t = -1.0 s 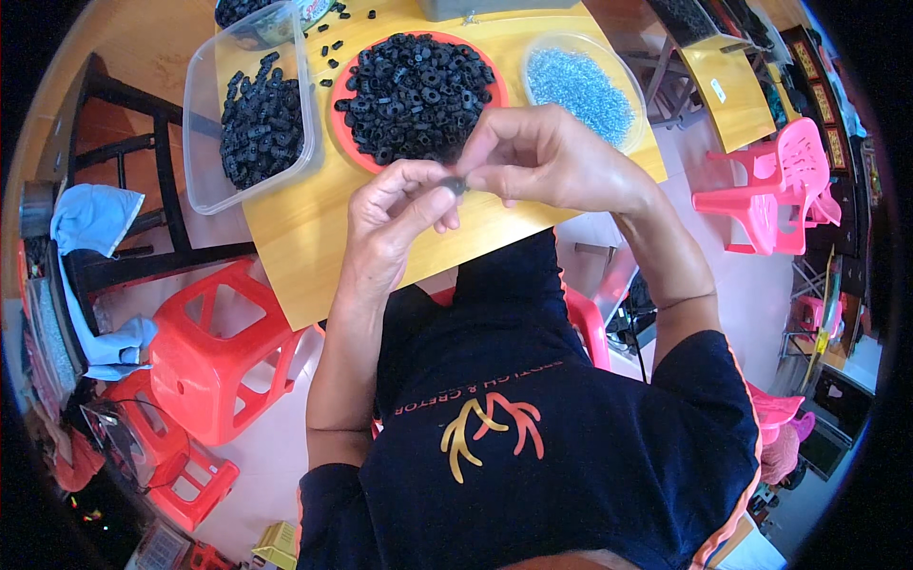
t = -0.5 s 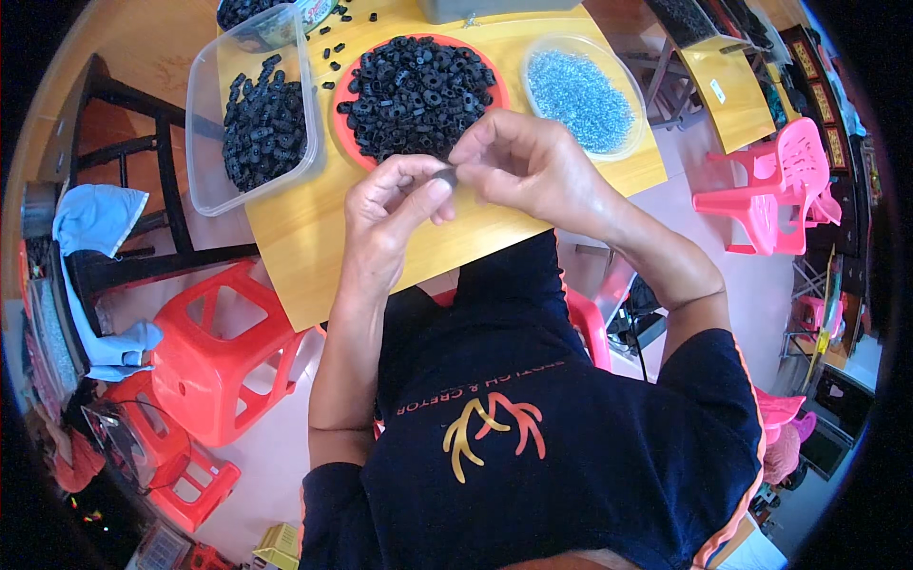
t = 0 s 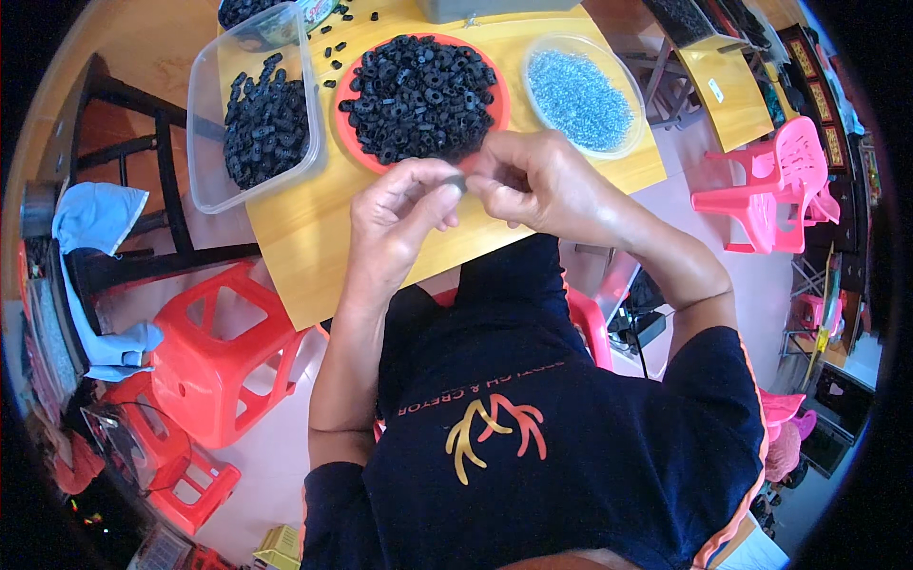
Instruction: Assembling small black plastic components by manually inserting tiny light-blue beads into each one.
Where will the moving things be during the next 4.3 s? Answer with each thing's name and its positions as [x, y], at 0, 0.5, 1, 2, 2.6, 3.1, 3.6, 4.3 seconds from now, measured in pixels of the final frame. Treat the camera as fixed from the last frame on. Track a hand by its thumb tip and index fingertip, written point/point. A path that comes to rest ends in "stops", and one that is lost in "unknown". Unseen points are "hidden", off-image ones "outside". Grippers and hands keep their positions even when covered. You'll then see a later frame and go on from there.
small black plastic component: [456, 182] [450, 185] [457, 185] [442, 166] [435, 170] [437, 165] [446, 170] [454, 176]
left hand: [454, 189]/[458, 177] [448, 192]/[453, 181] [456, 194]/[459, 182] [433, 177]/[440, 162] [430, 178]/[437, 161] [427, 176]/[434, 159] [442, 182]/[443, 170] [450, 188]/[448, 169]
right hand: [478, 186]/[491, 187] [465, 185]/[479, 185] [472, 192]/[482, 196] [470, 174]/[465, 168] [469, 170]/[468, 159] [471, 152]/[454, 148] [465, 170]/[462, 167] [466, 166]/[447, 183]

